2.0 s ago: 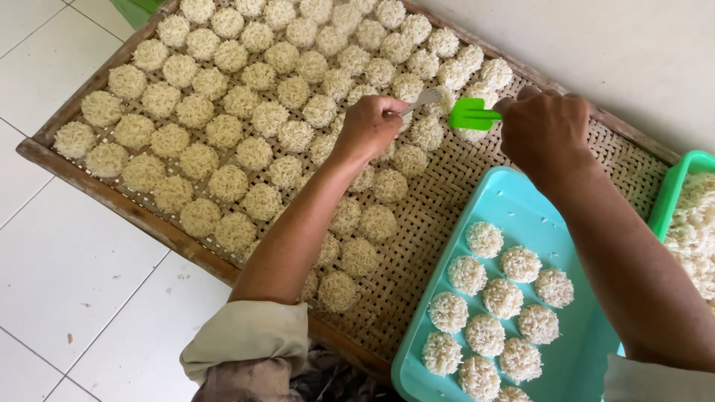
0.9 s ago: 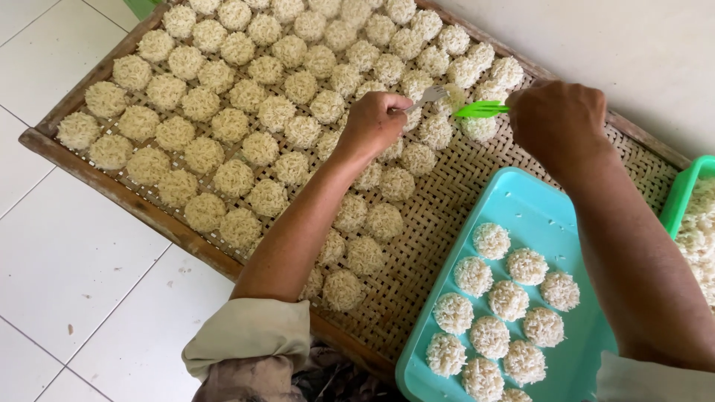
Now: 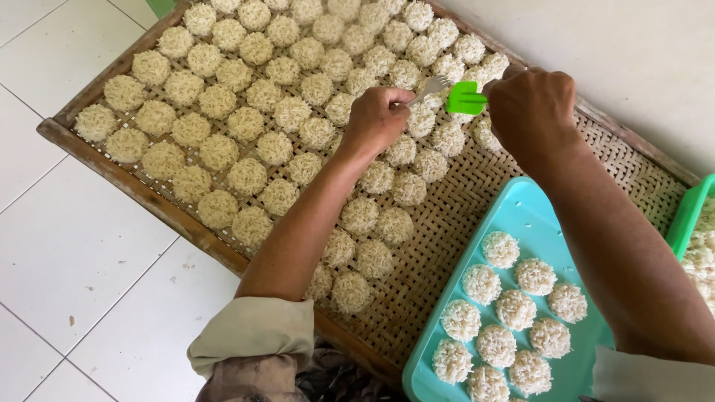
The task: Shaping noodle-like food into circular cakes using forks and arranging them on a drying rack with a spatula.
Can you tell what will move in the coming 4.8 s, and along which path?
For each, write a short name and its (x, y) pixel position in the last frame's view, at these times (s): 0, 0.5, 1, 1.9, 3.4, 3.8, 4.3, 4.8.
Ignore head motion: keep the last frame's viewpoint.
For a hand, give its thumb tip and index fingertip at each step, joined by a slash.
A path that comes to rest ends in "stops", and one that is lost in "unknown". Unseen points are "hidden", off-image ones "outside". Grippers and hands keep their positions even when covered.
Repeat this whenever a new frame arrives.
metal fork: (427, 90) (427, 91) (425, 99) (450, 129) (451, 133) (449, 137) (473, 205) (491, 225)
green plastic spatula: (469, 99) (469, 95) (480, 93) (538, 128) (526, 146) (524, 148) (588, 239) (545, 239)
left hand: (402, 113)/(411, 98) (402, 115)/(410, 100) (402, 118)/(411, 108) (429, 142)/(436, 135) (431, 146)/(437, 135) (427, 151)/(435, 141) (447, 212)/(454, 203) (461, 246)/(469, 226)
right hand: (514, 86)/(508, 94) (508, 85)/(516, 102) (517, 79)/(530, 97) (582, 126)/(572, 124) (584, 144)/(567, 134) (583, 153)/(568, 143) (638, 248)/(630, 234) (590, 241)/(579, 229)

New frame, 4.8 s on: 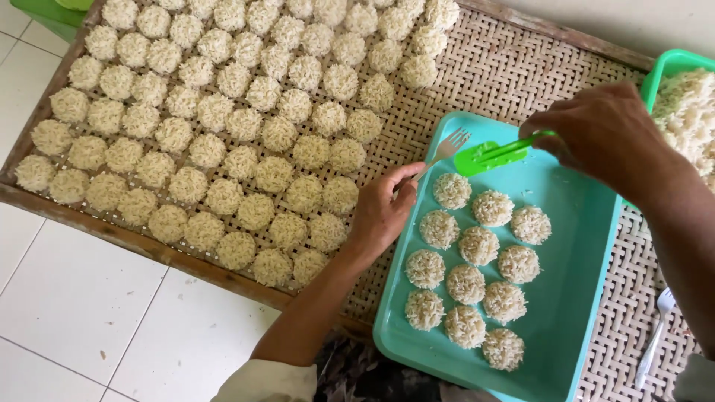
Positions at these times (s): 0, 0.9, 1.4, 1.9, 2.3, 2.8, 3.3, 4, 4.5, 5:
metal fork: (436, 157) (451, 143) (450, 144) (445, 142) (426, 140) (430, 146) (429, 149) (430, 153) (425, 147) (405, 131)
green plastic spatula: (496, 154) (483, 213) (473, 212) (496, 194) (484, 140) (485, 137) (516, 146) (517, 155) (527, 157) (483, 164)
round noodle cake: (452, 191) (452, 191) (458, 192) (465, 156) (465, 156) (466, 156) (458, 171) (458, 171) (458, 171) (447, 170)
left hand: (412, 187)/(417, 164) (431, 170)/(437, 151) (429, 169)/(436, 150) (425, 172)/(431, 151) (403, 167)/(408, 146) (406, 174)/(412, 151) (406, 177)/(411, 152) (408, 180)/(412, 157) (402, 174)/(406, 150) (381, 156)/(387, 135)
right hand: (538, 142)/(525, 134) (556, 232)/(516, 209) (540, 236)/(507, 206) (561, 207)/(534, 187) (551, 141)/(519, 126) (530, 130)/(511, 130) (574, 153)/(554, 156) (569, 169)/(561, 166) (577, 153)/(568, 151) (517, 155)/(504, 155)

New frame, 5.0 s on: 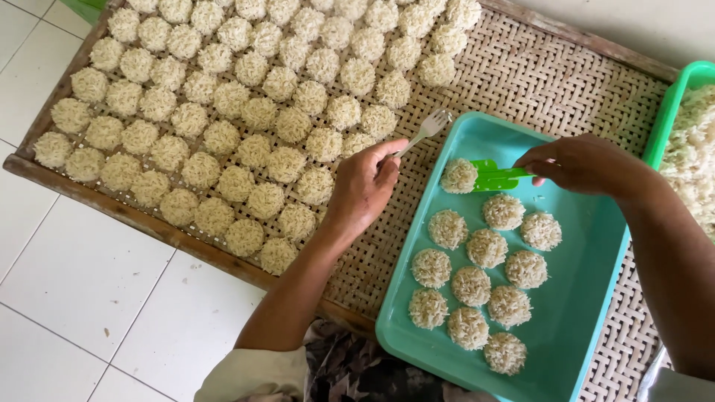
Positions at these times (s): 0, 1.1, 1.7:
metal fork: (420, 135) (415, 109) (414, 96)
green plastic spatula: (497, 174) (457, 93) (482, 83)
round noodle cake: (459, 176) (415, 93) (417, 103)
left hand: (395, 158)/(401, 138) (393, 126)/(400, 108) (390, 116)/(401, 104)
right hand: (532, 167)/(519, 166) (478, 67)/(476, 75) (521, 65)/(523, 71)

